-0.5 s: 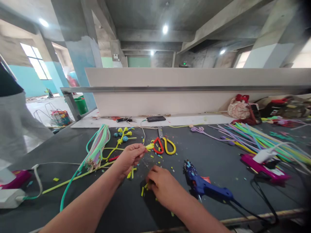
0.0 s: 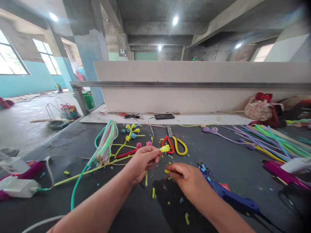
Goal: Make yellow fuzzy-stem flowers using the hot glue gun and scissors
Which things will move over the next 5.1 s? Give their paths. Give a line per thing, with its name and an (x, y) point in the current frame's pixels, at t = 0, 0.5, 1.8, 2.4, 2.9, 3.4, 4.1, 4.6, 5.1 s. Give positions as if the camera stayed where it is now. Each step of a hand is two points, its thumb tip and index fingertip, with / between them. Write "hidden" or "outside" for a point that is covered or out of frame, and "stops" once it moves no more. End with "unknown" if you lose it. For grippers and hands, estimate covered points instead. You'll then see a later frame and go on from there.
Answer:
yellow fuzzy-stem flower: (164, 149) (169, 155) (173, 162) (173, 163) (173, 161) (175, 164) (175, 171) (176, 172) (173, 170)
left hand: (161, 148)/(159, 156) (167, 154)/(163, 159) (168, 164)/(170, 168) (169, 165)/(172, 168) (168, 163)/(170, 166) (169, 165)/(173, 168) (176, 170)/(173, 183) (174, 173)/(171, 179) (172, 173)/(175, 172)
right hand: (170, 172)/(164, 173) (169, 169)/(170, 174) (183, 162)/(179, 163) (181, 163)/(178, 165) (182, 163)/(178, 161) (179, 164)/(179, 163) (181, 173)/(178, 172) (179, 174)/(174, 171) (177, 170)/(177, 167)

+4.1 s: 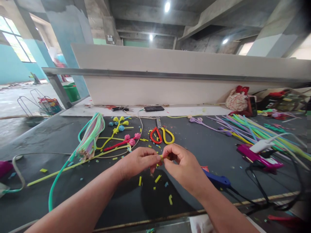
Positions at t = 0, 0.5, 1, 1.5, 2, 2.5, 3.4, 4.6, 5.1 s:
yellow fuzzy-stem flower: (161, 158) (162, 159) (160, 157) (160, 159) (163, 159) (162, 157) (161, 160) (162, 167) (159, 168)
left hand: (162, 157)/(159, 169) (160, 160)/(157, 166) (158, 161)/(161, 159) (156, 163)/(163, 159) (156, 162)/(162, 159) (160, 160)/(159, 158) (156, 162)/(160, 162) (165, 168)/(160, 167) (166, 163)/(157, 172)
right hand: (167, 160)/(164, 159) (165, 160)/(160, 158) (163, 157)/(163, 154) (163, 159)/(164, 155) (167, 155)/(165, 155) (165, 153)/(163, 152) (163, 157)/(164, 155) (169, 165)/(167, 163) (164, 166)/(162, 162)

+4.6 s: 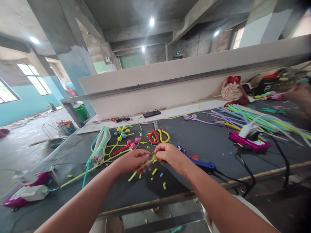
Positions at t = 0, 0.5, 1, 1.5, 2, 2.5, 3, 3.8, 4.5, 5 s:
yellow fuzzy-stem flower: (153, 159) (150, 160) (150, 159) (139, 144) (143, 150) (145, 153) (148, 157) (149, 157) (149, 159) (149, 159)
short yellow fuzzy-stem piece: (155, 172) (155, 172) (155, 172) (154, 172) (153, 150) (149, 154) hidden hidden hidden hidden
left hand: (154, 159)/(153, 160) (154, 155)/(150, 164) (152, 157)/(152, 166) (137, 145)/(138, 150) (141, 150)/(143, 157) (144, 151)/(146, 159) (148, 155)/(148, 165) (149, 155)/(149, 166) (150, 158)/(148, 168) (149, 160)/(150, 168)
right hand: (158, 157)/(156, 155) (155, 158)/(153, 155) (152, 156)/(151, 152) (156, 172)/(151, 170) (153, 152)/(152, 150) (153, 152)/(152, 156) (156, 155)/(154, 160) (155, 155)/(150, 156) (152, 159)/(151, 157) (152, 157)/(151, 158)

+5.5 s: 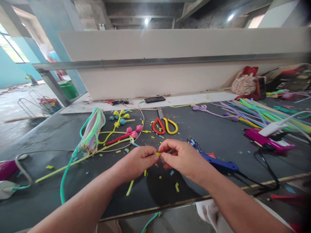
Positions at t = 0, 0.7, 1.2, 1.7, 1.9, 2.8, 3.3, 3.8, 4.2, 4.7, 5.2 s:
yellow fuzzy-stem flower: (158, 154) (159, 159) (149, 139) (147, 137) (148, 137) (153, 139) stops
blue hot glue gun: (216, 162) (216, 162) (216, 162) (209, 160) (210, 149) (184, 172) (184, 172) (188, 165) (187, 167) stops
left hand: (160, 157)/(156, 165) (163, 156)/(155, 164) (148, 140)/(149, 147) (146, 138)/(148, 144) (147, 138)/(149, 144) (152, 141)/(154, 149) (153, 141)/(153, 149) stops
right hand: (162, 156)/(159, 155) (159, 158)/(159, 157) (206, 144)/(202, 143) (226, 166)/(212, 155) (220, 158)/(209, 144) (187, 171)/(182, 168) (185, 165)/(187, 170) (187, 163)/(190, 170) (187, 164)/(190, 172) stops

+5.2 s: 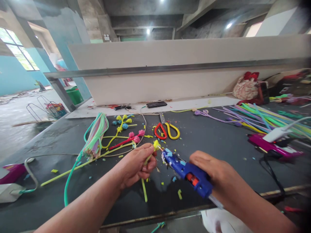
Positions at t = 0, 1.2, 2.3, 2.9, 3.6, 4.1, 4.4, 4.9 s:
yellow fuzzy-stem flower: (155, 146) (152, 143) (152, 143) (155, 146) (164, 158) (164, 160) stops
blue hot glue gun: (190, 174) hidden (216, 161) stops
left hand: (157, 146)/(155, 156) (150, 144)/(151, 152) (151, 144)/(152, 152) (155, 148)/(156, 154) (165, 157)/(160, 168) (165, 160)/(159, 171) (165, 161)/(159, 171) (168, 160)/(162, 173)

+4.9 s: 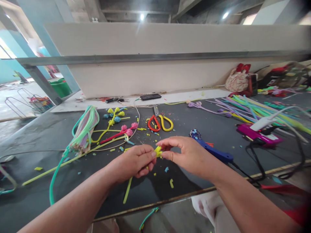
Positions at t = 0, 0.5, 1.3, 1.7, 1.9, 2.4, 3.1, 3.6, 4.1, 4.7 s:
yellow fuzzy-stem flower: (158, 152) (160, 157) (141, 137) (143, 138) (144, 139) (148, 144) (150, 147) (150, 147) (148, 148) (151, 153)
short yellow fuzzy-stem piece: hidden hidden hidden (152, 155) (154, 147) (151, 147) hidden hidden hidden hidden
left hand: (161, 151)/(155, 164) (163, 157)/(155, 168) (141, 137)/(137, 148) (142, 139)/(138, 149) (143, 140)/(139, 150) (150, 144)/(145, 154) (151, 148)/(145, 158) (152, 149)/(145, 159) (151, 150)/(143, 159) (152, 155)/(146, 163)
right hand: (163, 152)/(158, 148) (162, 153)/(163, 157) (147, 159)/(142, 163) (156, 153)/(152, 154) (158, 146)/(157, 149) (157, 144)/(156, 150) (156, 146)/(155, 152) (156, 147)/(157, 153) (158, 145)/(157, 144) (152, 153)/(149, 151)

